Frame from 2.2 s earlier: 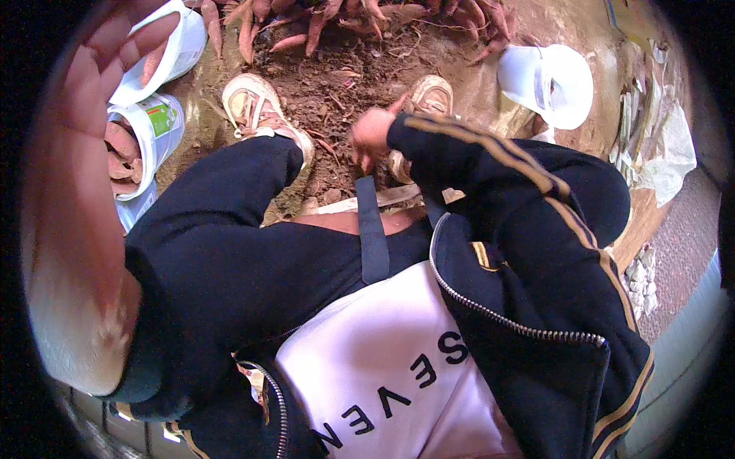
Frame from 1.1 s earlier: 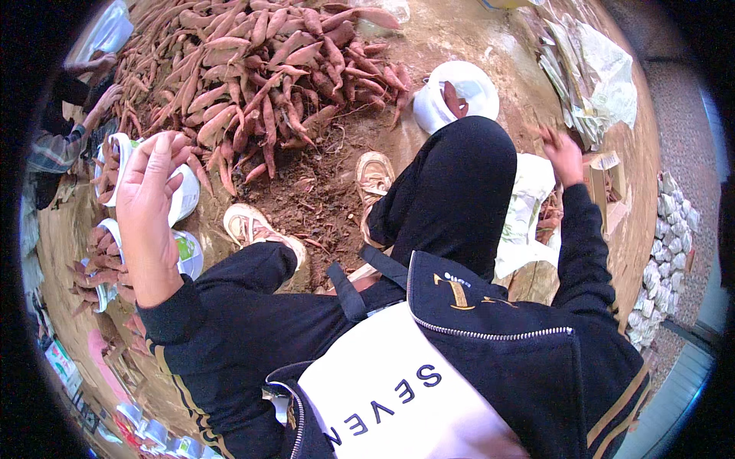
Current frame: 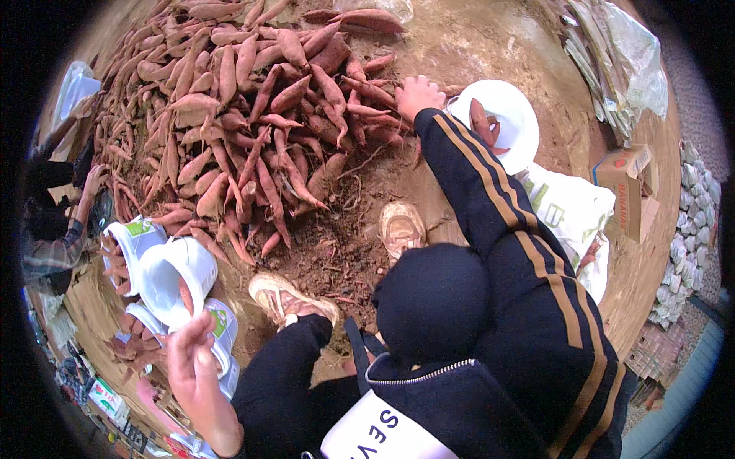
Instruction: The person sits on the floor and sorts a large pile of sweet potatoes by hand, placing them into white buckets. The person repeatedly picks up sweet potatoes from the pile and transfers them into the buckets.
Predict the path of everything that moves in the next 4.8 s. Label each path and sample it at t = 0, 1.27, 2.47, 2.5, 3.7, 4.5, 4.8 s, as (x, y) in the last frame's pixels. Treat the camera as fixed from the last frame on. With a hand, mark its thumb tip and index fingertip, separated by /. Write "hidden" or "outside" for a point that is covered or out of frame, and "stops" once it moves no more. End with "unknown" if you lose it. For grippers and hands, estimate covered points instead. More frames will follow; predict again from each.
long curved sweet potato: hidden (394, 97) (374, 212) stops
tapered sweet potato: hidden hidden (380, 106) (382, 109) (370, 160) (214, 308) (229, 304)
left hand: (201, 343)/(201, 323) (189, 327)/(197, 304) (194, 327)/(198, 305) (195, 329)/(199, 308) (223, 336)/(218, 308) (193, 302)/(203, 279) (216, 297)/(224, 277)
right hand: (398, 92)/(411, 83) (329, 107)/(333, 107) (383, 123)/(385, 116) (384, 128)/(384, 121) (386, 169)/(376, 170) (371, 159)/(369, 154) (396, 180)/(395, 175)

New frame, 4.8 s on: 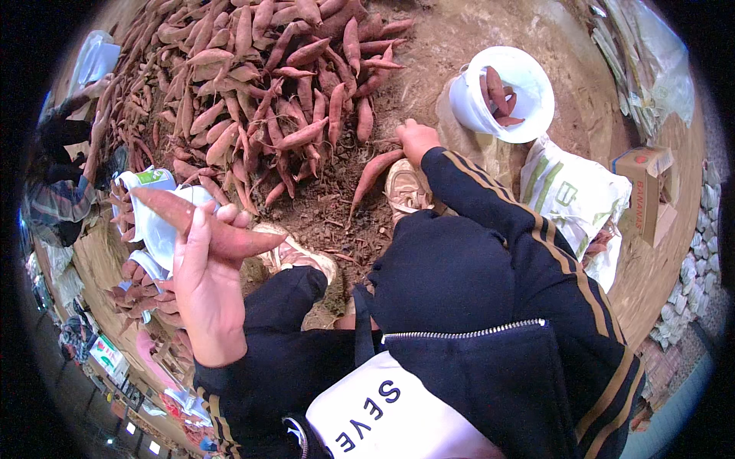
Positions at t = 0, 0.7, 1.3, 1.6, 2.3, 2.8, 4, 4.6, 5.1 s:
long curved sweet potato: (373, 171) (373, 171) (373, 171) (373, 171) (366, 179) (323, 117) (164, 223) stops
tapered sweet potato: (209, 228) (246, 185) (330, 142) (561, 101) hidden hidden hidden hidden hidden
thick sweet potato: (351, 44) (351, 44) (351, 44) (351, 44) (351, 44) (351, 44) (351, 44) (351, 43) (263, 105)
left hand: (196, 218)/(209, 203) (222, 170)/(245, 157) (335, 173)/(308, 127) (162, 227)/(155, 194) (167, 261)/(166, 222) (235, 220)/(213, 215) (202, 289)/(183, 269) (228, 267)/(201, 230) (220, 224)/(182, 178)
right hand: (405, 140)/(404, 136) (624, 236)/(631, 236) (354, 139)/(341, 120) (553, 85)/(563, 72) (384, 166)/(379, 159) (369, 136)/(348, 95) (288, 56)/(274, 51) (342, 77)/(347, 79) (305, 123)/(306, 138)

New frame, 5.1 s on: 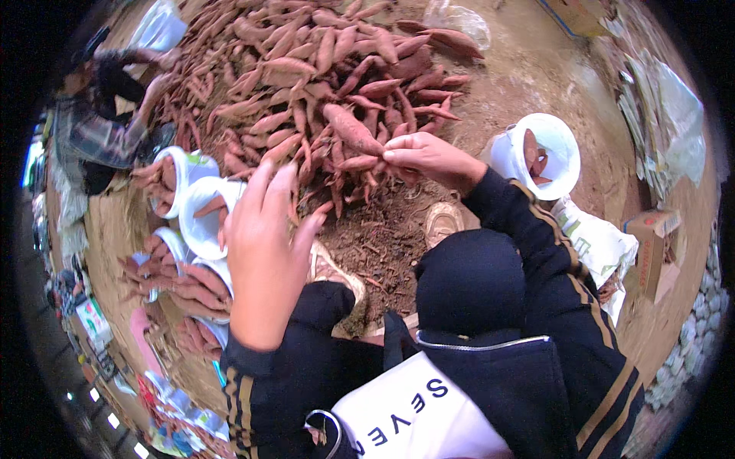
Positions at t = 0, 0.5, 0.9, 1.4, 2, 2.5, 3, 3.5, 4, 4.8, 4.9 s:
thick sweet potato: (351, 129) (327, 151) (323, 140) (532, 154) hidden hidden hidden hidden hidden hidden hidden
small thin sweet potato: hidden hidden hidden hidden (387, 123) (412, 176) (562, 165) hidden hidden hidden hidden
plump pointed sweet potato: (358, 163) (358, 163) (358, 163) (358, 163) (358, 163) (358, 163) (358, 163) (348, 163) (322, 205) (355, 213) (356, 211)
left hand: (309, 221)/(291, 169) (355, 191)/(346, 171) (293, 152)/(329, 149) (257, 187)/(290, 181) (244, 203)/(273, 189) (238, 203)/(267, 188) (245, 211)/(275, 195) (223, 208)/(253, 193) (293, 190)/(283, 210) (302, 172)/(318, 187) (301, 170)/(314, 192)
right hand: (386, 154)/(382, 167) (371, 137)/(364, 160) (350, 185)/(342, 146) (532, 160)/(527, 164) (394, 140)/(390, 133) (429, 197)/(433, 198) (554, 163)/(542, 159) (366, 164)/(365, 159) (353, 208)/(333, 177) (367, 223)/(356, 188) (366, 221)/(355, 189)

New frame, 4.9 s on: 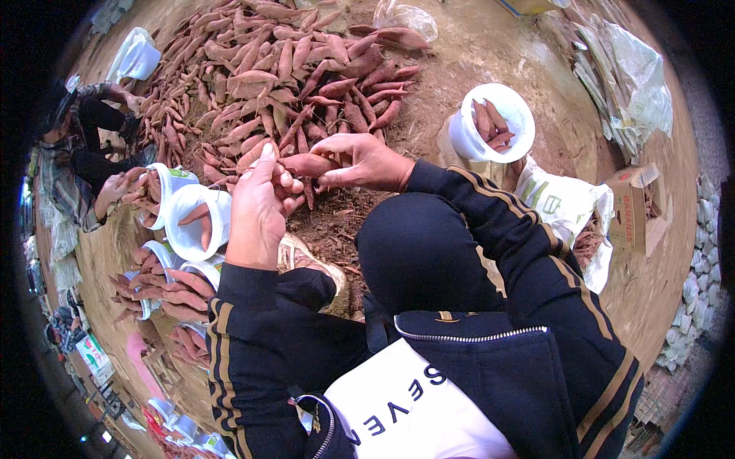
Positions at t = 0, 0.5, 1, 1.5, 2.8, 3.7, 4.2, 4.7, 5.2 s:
plump pointed sweet potato: (307, 164) (302, 162) (484, 127) (473, 110) hidden hidden hidden hidden hidden
long slender sweet potato: hidden (357, 120) (357, 120) (327, 155) (534, 165) (534, 165) (527, 164) (546, 182) (505, 139)
left hand: (265, 147)/(276, 164) (260, 142)/(274, 156) (290, 199)/(277, 196) (261, 197)/(240, 179) (267, 198)/(244, 177) (279, 212)/(267, 187) (243, 213)/(238, 206) (260, 216)/(255, 209) (249, 242)/(246, 234)
right hand: (324, 185)/(312, 159) (315, 172)/(303, 161) (472, 107)/(469, 109) (340, 172)/(344, 160) (426, 118)/(422, 114) (486, 184)/(493, 177) (491, 178)/(501, 173) (523, 204)/(519, 194) (523, 157)/(527, 151)

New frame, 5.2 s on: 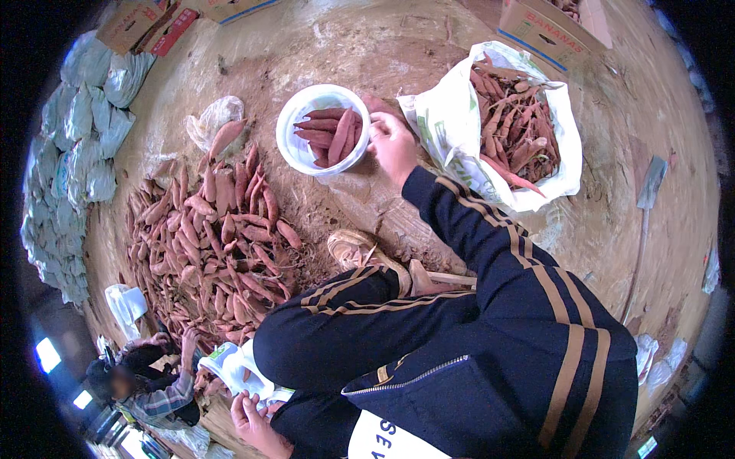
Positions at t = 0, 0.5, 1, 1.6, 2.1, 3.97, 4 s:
stubby broken sweet potato: (384, 107) (389, 107) (394, 169) (499, 108) (460, 170) hidden hidden
left hand: (242, 399)/(242, 393) (242, 387)/(245, 383) (230, 385)/(230, 379) (236, 394)/(236, 386) (225, 390)/(217, 383) (250, 348)/(245, 352) (251, 349)/(246, 352)
right hand: (371, 131)/(371, 119) (370, 117)/(399, 103) (392, 188)/(399, 174) (478, 131)/(493, 102) (326, 182)/(311, 165) (218, 265)/(214, 275) (216, 268)/(215, 278)

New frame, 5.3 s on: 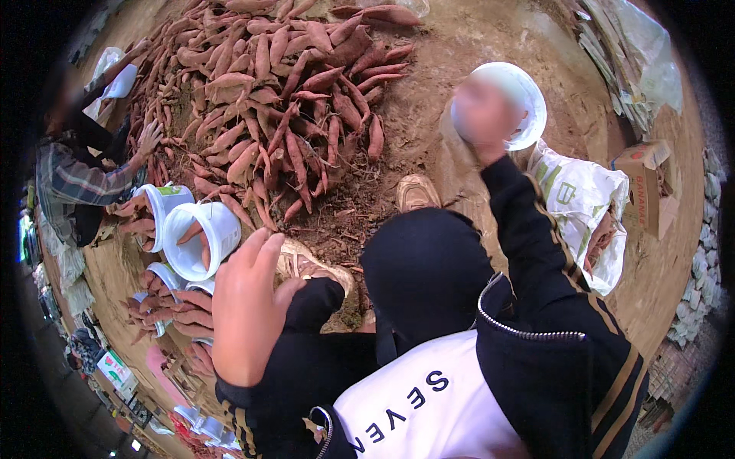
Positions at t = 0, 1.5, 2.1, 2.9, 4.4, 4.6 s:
narrow reddish sweet potato: (376, 138) (335, 184) (309, 170) (618, 245) hidden hidden
left hand: (294, 282)/(281, 234) (315, 224)/(298, 217) (314, 207)/(289, 216) (334, 209)/(312, 167) (264, 192)/(257, 165) (267, 195)/(265, 179)
right hand: (460, 96)/(465, 87) (372, 178)/(366, 165) (324, 146)/(332, 159) (375, 102)/(369, 102) (348, 208)/(325, 207) (356, 209)/(332, 212)

